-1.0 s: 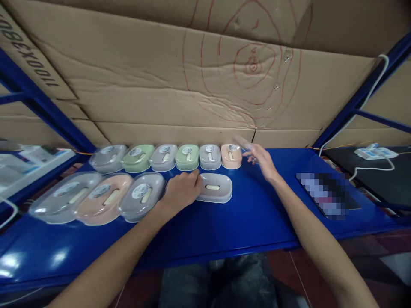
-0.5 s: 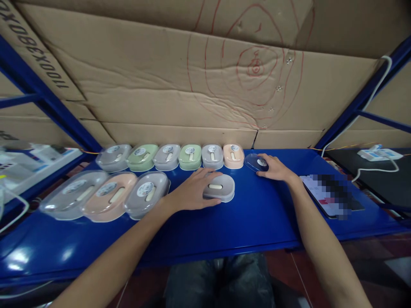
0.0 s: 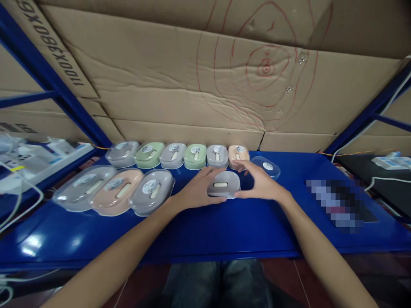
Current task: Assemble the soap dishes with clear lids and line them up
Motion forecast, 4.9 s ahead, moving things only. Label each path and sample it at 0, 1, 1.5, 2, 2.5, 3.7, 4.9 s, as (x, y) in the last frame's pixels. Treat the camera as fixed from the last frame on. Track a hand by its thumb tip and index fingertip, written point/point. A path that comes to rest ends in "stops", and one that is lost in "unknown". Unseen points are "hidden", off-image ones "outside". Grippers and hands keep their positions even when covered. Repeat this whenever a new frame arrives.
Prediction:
grey slotted soap dish insert: (223, 183) (223, 180) (207, 163) (208, 163) hidden (224, 181) (228, 177)
cream soap dish base: (223, 190) (223, 186) (227, 187) (235, 186) (245, 188) (227, 196) (228, 182)
left hand: (226, 200)/(229, 170) (227, 194)/(225, 171) (206, 158)/(209, 160) (201, 155)/(208, 158) unknown
right hand: (233, 195)/(231, 163) (227, 197)/(226, 173) (234, 203)/(233, 183) (242, 201)/(239, 181) (254, 202)/(249, 186) (231, 204)/(226, 168) (233, 197)/(231, 166)

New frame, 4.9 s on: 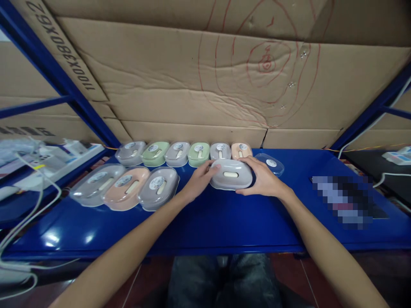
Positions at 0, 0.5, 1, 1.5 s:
clear lid with round sticker: (269, 164) (264, 161) (265, 162) (248, 161)
grey slotted soap dish insert: (231, 174) (226, 176) (221, 178) (225, 178)
cream soap dish base: (231, 179) (226, 181) (221, 183) (225, 184)
left hand: (222, 166)/(223, 164) (219, 174)/(220, 173) (216, 167)/(219, 169) (211, 161)/(220, 169)
right hand: (236, 193)/(234, 163) (250, 161)/(251, 151) (261, 170)/(263, 157) (241, 173)/(242, 150)

